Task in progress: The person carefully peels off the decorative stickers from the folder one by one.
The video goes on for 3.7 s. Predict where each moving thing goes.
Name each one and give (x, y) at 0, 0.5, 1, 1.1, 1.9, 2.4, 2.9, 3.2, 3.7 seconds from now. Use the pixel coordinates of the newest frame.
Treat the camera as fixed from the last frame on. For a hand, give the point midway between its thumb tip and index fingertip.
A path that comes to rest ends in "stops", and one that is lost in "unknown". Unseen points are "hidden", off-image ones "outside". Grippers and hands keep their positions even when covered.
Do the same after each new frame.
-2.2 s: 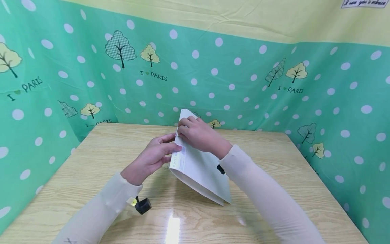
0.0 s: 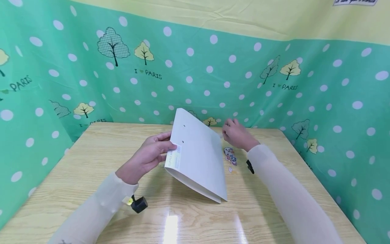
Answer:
white folder: (197, 155) (197, 155) (197, 155) (197, 155) (197, 155) (197, 156) (195, 150) (192, 146) (188, 140)
small pale sticker: (222, 136) (227, 147) (227, 151) (227, 151) hidden hidden hidden hidden hidden
left hand: (173, 140) (173, 140) (173, 140) (173, 140) (174, 141) (173, 140) (173, 136) (172, 131) (177, 123)
right hand: (223, 135) (227, 146) (226, 153) (227, 153) (219, 147) (206, 152) (204, 148) (201, 142) (193, 139)

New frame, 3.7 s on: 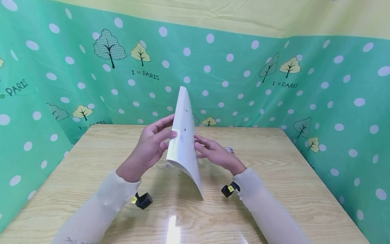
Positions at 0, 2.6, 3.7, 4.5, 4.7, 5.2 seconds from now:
white folder: (185, 141) (186, 155) (181, 160) (180, 164) stops
left hand: (173, 124) (214, 171) (207, 174) (161, 154) (155, 152) (152, 150)
right hand: (191, 139) (204, 156) (204, 159) (203, 161) (204, 161) (206, 164)

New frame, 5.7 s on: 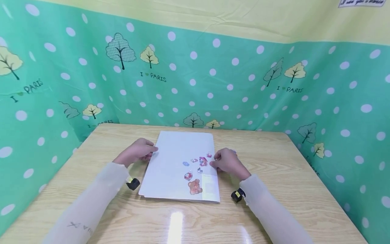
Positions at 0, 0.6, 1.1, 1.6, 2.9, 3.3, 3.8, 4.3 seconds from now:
large pink cartoon sticker: (203, 161) (203, 161) (203, 161) (203, 161) (206, 158) (209, 155) (220, 151) (226, 157)
left hand: (153, 149) (155, 146) (157, 144) (159, 142) stops
right hand: (210, 163) (210, 165) (211, 166) (210, 164) (209, 162) (211, 158) (222, 154) (226, 161)

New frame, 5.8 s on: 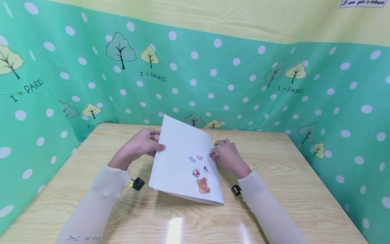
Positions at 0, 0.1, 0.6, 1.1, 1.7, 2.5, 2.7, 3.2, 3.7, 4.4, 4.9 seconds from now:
small round pink and purple sticker: (211, 155) (211, 155) (211, 155) (212, 153) (223, 150) (226, 159) (226, 159) hidden hidden hidden hidden
right hand: (210, 158) (209, 158) (209, 157) (212, 155) (223, 151) (229, 161) (227, 160) (216, 160) (209, 171) (205, 174) (204, 172)

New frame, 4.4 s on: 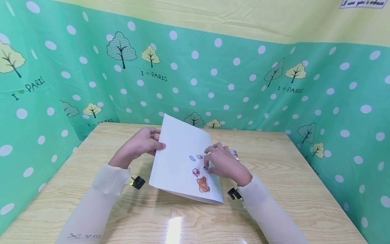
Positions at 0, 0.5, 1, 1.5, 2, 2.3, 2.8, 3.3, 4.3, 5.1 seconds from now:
small dark purple and white sticker: (205, 169) (205, 169) (207, 166) (215, 160) (220, 162) (221, 164) (221, 166) hidden hidden hidden
right hand: (205, 173) (204, 171) (206, 166) (215, 160) (221, 163) (221, 166) (221, 169) (218, 166) (200, 159) (197, 159)

